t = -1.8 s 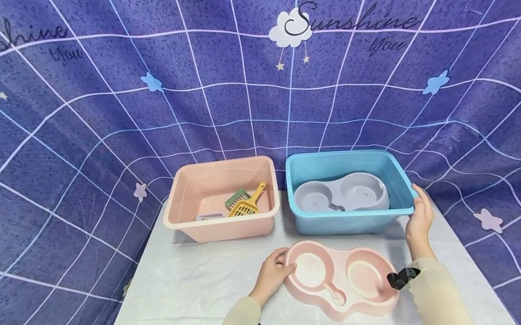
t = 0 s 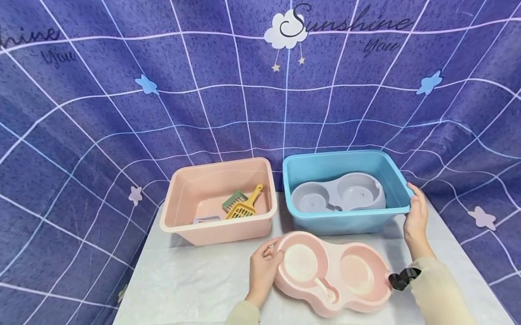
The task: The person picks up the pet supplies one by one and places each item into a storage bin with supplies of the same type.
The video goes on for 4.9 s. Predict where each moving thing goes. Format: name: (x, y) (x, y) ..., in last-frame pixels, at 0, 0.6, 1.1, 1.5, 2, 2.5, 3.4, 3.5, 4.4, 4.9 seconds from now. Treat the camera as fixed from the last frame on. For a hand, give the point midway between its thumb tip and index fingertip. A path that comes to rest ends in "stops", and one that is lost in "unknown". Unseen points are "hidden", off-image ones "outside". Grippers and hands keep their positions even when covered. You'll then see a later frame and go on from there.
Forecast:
pink double pet bowl: (333, 272) (322, 266) (322, 266) (324, 268) (321, 264) (322, 256) (328, 239) (328, 238) (329, 219) (335, 216)
left hand: (275, 246) (263, 243) (260, 243) (258, 245) (252, 241) (248, 234) (253, 221) (253, 220) (253, 201) (260, 194)

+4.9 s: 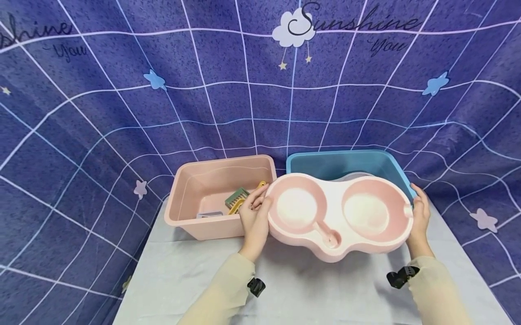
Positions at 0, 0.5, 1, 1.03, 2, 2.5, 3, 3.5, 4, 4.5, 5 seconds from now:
pink double pet bowl: (338, 214) (337, 200) (334, 189) (334, 188) (337, 171) (339, 171) (345, 173) (347, 176) (346, 178) stops
left hand: (264, 191) (265, 180) (268, 172) (268, 172) (274, 161) (279, 160) (287, 159) (292, 160) (294, 162) (297, 163) (298, 164)

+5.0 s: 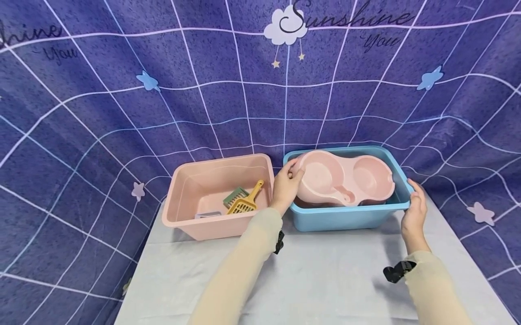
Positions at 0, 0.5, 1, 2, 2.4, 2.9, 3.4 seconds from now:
left hand: (295, 163) (293, 167) (282, 173) (265, 180) (264, 187) (260, 203) (255, 219)

